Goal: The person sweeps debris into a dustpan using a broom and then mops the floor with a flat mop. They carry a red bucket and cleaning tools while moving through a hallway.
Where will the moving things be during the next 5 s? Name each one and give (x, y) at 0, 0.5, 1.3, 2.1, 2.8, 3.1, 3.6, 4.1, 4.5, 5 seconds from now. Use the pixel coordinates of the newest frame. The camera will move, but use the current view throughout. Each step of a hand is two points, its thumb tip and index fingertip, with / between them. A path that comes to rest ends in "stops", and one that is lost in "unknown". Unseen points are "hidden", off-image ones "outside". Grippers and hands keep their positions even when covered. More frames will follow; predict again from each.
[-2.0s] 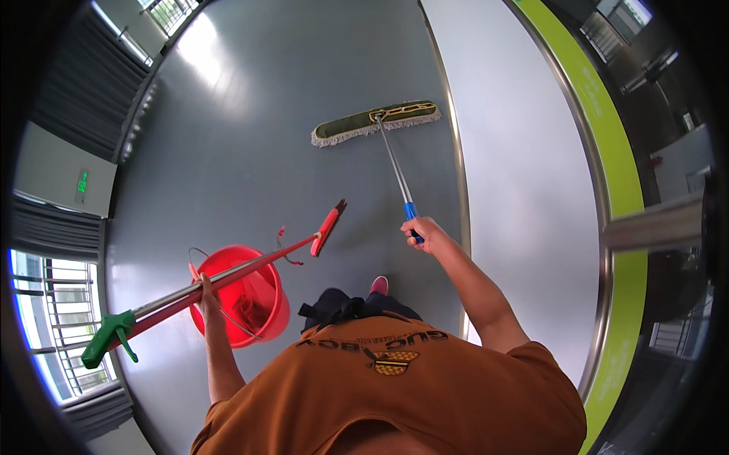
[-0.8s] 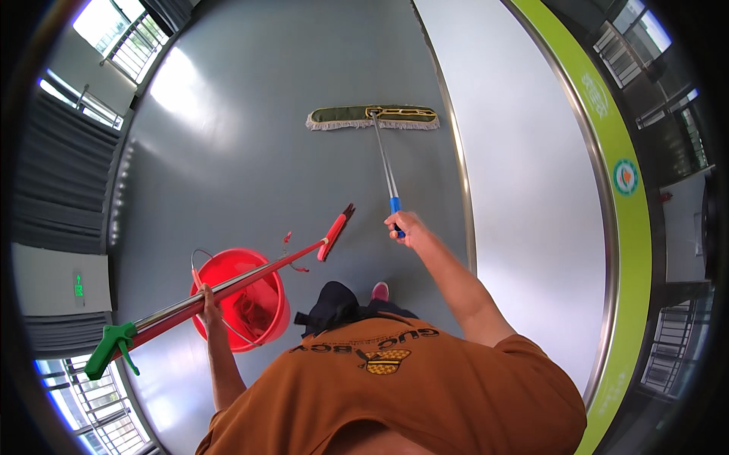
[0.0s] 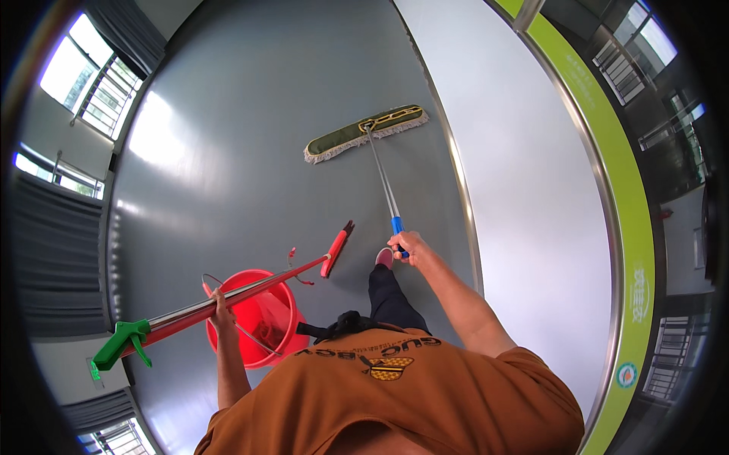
flat dust mop with blue grip: (368, 133) (372, 144) (364, 151) (353, 171) (349, 177) (343, 176) (358, 186) (361, 170) (361, 172) (354, 153)
red plastic bucket: (255, 318) (254, 322) (234, 310) (234, 316) (230, 300) (229, 301) (227, 302) (228, 294) (233, 292) (232, 276)
red broom and green-handled grabber bundle: (228, 300) (231, 312) (215, 297) (210, 294) (214, 289) (211, 282) (211, 287) (212, 275) (214, 274) (222, 263)
left hand: (217, 289)/(220, 295) (215, 305)/(219, 308) (206, 288)/(208, 290) (205, 283)/(208, 285) (204, 280)/(207, 281) (207, 274)/(209, 276) (205, 279)/(205, 279) (208, 267)/(209, 269) (210, 263)/(212, 267) (211, 253)/(212, 257)
right hand: (389, 240)/(396, 242) (381, 250)/(388, 252) (368, 253)/(373, 255) (358, 284)/(363, 286) (345, 280)/(348, 281) (338, 280)/(342, 281) (349, 289)/(353, 290) (349, 283)/(352, 285) (348, 288)/(351, 291) (350, 259)/(354, 263)

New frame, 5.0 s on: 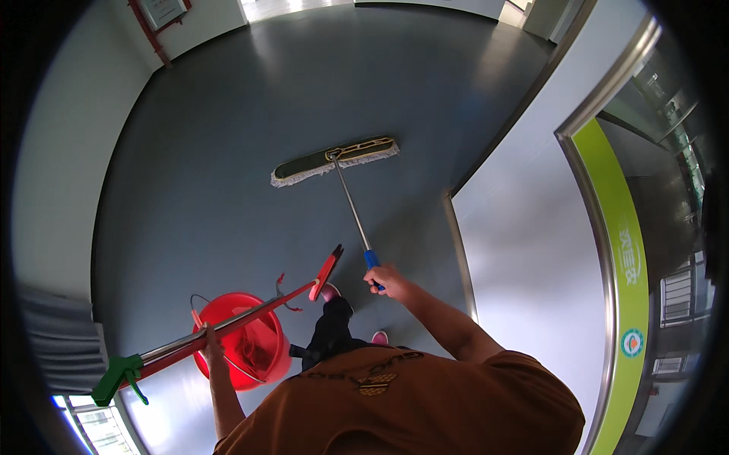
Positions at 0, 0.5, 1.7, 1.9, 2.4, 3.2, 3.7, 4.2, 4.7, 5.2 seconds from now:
flat dust mop with blue grip: (336, 160) (338, 175) (319, 175) (319, 175) (320, 186) (325, 148) (324, 124) (343, 110) (323, 102) (319, 97)
red plastic bucket: (240, 341) (243, 348) (240, 345) (235, 342) (228, 339) (234, 337) (245, 334) (265, 291) (241, 249) (253, 203)
red broom and green-handled grabber bundle: (222, 330) (217, 331) (219, 325) (218, 324) (211, 327) (216, 331) (216, 317) (232, 280) (227, 247) (231, 196)
left hand: (207, 323)/(208, 326) (208, 320)/(209, 323) (213, 314)/(214, 314) (211, 314)/(212, 316) (204, 320)/(205, 322) (207, 319)/(209, 324) (207, 303)/(191, 307) (218, 267)/(212, 271) (215, 238)/(216, 243) (231, 184)/(230, 191)
right hand: (366, 277)/(372, 279) (365, 299)/(369, 298) (383, 301)/(387, 301) (388, 308)/(391, 307) (349, 318)/(355, 319) (346, 251)/(352, 252) (350, 215)/(356, 215) (372, 197)/(378, 198) (357, 171)/(362, 170) (355, 159)/(358, 158)

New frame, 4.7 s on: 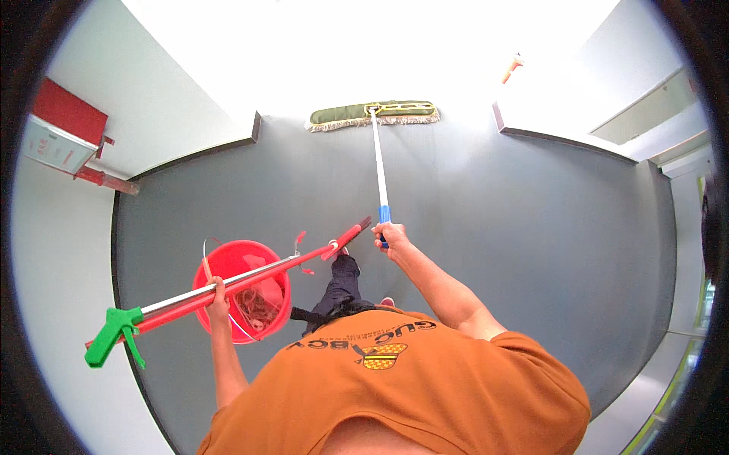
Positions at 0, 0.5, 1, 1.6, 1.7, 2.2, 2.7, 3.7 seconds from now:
flat dust mop with blue grip: (374, 115) (373, 97) (381, 84) (372, 41) (369, 33) outside outside outside
red plastic bucket: (241, 291) (256, 260) (260, 219) (247, 127) (243, 114) (242, 48) (282, 14) outside
red broom and green-handled grabber bundle: (229, 288) (235, 245) (240, 213) (230, 111) (228, 98) (233, 43) (271, 8) outside
left hand: (219, 278)/(220, 280) (236, 231)/(234, 231) (238, 201)/(239, 206) (234, 99)/(232, 106) (232, 89)/(230, 96) (234, 36)/(232, 42) (272, 4)/(270, 8) outside
right hand: (374, 228)/(379, 229) (379, 209)/(383, 208) (392, 183)/(397, 183) (372, 117)/(377, 118) (369, 105)/(374, 105) (358, 38)/(362, 38) (363, 22)/(366, 23) outside

